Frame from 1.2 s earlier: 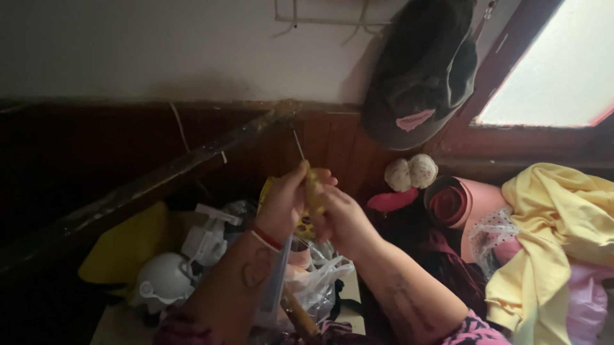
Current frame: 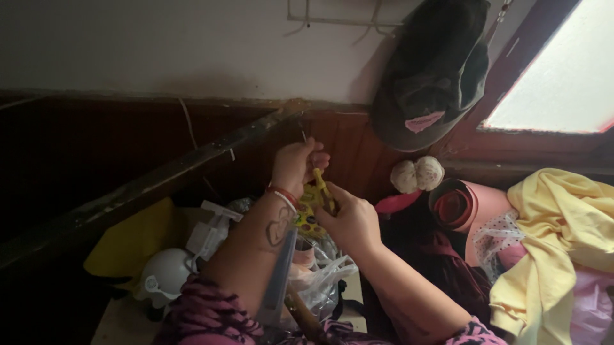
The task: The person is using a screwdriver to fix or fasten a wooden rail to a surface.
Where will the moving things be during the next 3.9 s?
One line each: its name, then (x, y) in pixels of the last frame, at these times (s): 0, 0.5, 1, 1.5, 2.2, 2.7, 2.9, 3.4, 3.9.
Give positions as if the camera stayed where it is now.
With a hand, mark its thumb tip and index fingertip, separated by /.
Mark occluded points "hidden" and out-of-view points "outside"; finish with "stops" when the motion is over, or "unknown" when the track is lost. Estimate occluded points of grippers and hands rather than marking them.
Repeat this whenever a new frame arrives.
yellow-handled screwdriver: (319, 180) (306, 187) hidden hidden hidden hidden hidden hidden hidden
small black screw: hidden hidden hidden (208, 250) (202, 262) (203, 268) (202, 268) (204, 270) (206, 273)
left hand: (311, 140)/(320, 148) (303, 146)/(312, 148) (239, 216)/(257, 227) (208, 259)/(224, 264) (205, 271)/(220, 276) (205, 275)/(218, 280) (205, 277)/(218, 281) (208, 280)/(220, 284) (211, 281)/(222, 285)
right hand: (316, 209)/(322, 184) (336, 172)/(314, 185) (295, 122)/(292, 135) (290, 132)/(299, 140) (303, 119)/(293, 125) (305, 125)/(312, 133) (314, 112)/(306, 127) (317, 117)/(319, 122) (306, 118)/(315, 123)

